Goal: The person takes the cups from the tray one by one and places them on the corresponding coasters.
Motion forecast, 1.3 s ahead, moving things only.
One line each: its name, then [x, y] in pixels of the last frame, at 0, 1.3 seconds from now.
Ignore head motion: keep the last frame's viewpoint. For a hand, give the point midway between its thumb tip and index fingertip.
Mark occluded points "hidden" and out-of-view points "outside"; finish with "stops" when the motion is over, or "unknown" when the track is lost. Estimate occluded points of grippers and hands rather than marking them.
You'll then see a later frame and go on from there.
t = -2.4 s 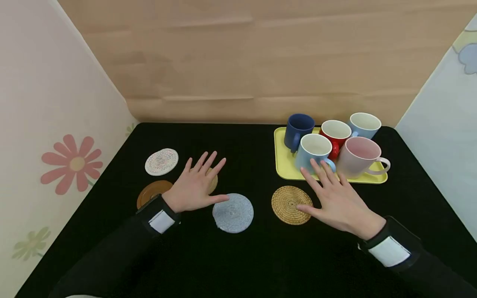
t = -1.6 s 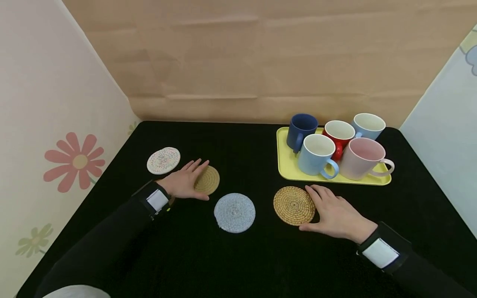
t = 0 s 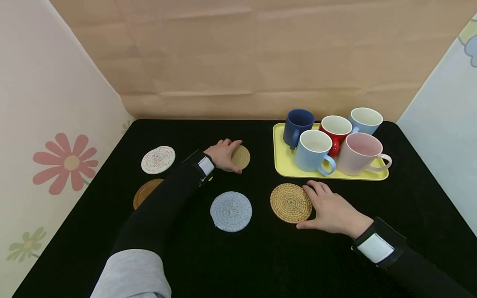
tan round cord coaster: [233, 157] [250, 142]
left hand: [245, 156] [261, 139]

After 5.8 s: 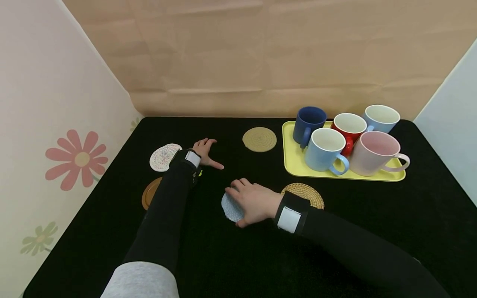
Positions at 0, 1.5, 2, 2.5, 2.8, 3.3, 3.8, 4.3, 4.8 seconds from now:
light blue woven coaster: [241, 204] [257, 177] [257, 174] stops
right hand: [234, 209] [250, 179] [250, 175] [249, 173] [249, 172] [250, 172] [251, 173] [259, 173] [282, 204]

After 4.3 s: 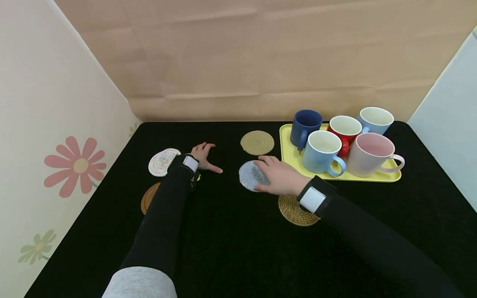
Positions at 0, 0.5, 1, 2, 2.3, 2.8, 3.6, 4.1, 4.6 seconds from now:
white speckled coaster: [165, 162] [165, 162] [165, 162] [166, 162] [166, 162] [168, 161] [184, 155] [196, 152] [206, 150]
left hand: [219, 157] [219, 157] [208, 161] [172, 157] [173, 158] [175, 158] [192, 153] [205, 150] [214, 148]
right hand: [258, 176] [281, 206] [273, 233] [265, 237] stops

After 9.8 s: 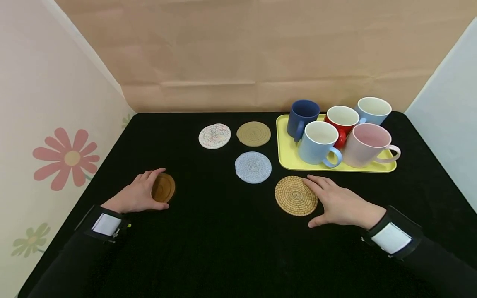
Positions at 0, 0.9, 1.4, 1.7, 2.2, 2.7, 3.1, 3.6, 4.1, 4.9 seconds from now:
brown wooden coaster: [156, 190] [156, 190] [167, 186] [172, 182] [179, 180] [185, 177] [193, 174] [195, 174] [198, 173] [208, 170]
left hand: [168, 189] [168, 192] [177, 188] [183, 185] [190, 181] [197, 178] [204, 176] [206, 176] [209, 174] [219, 172]

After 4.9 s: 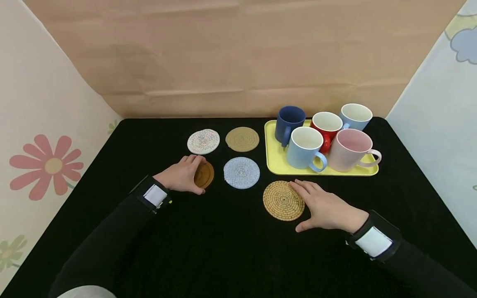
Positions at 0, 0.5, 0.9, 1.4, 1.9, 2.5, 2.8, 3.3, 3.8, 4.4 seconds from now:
golden woven rattan coaster: [284, 200] [284, 200] [284, 200] [284, 200] [284, 200] [284, 200] [284, 200] [285, 200] [283, 202] [269, 211]
left hand: [207, 177] [209, 177] [209, 177] [209, 177] [212, 175] [280, 197] [296, 206] [299, 205] [297, 209] [282, 215]
right hand: [297, 207] [297, 207] [297, 207] [297, 207] [304, 208] [310, 204] stops

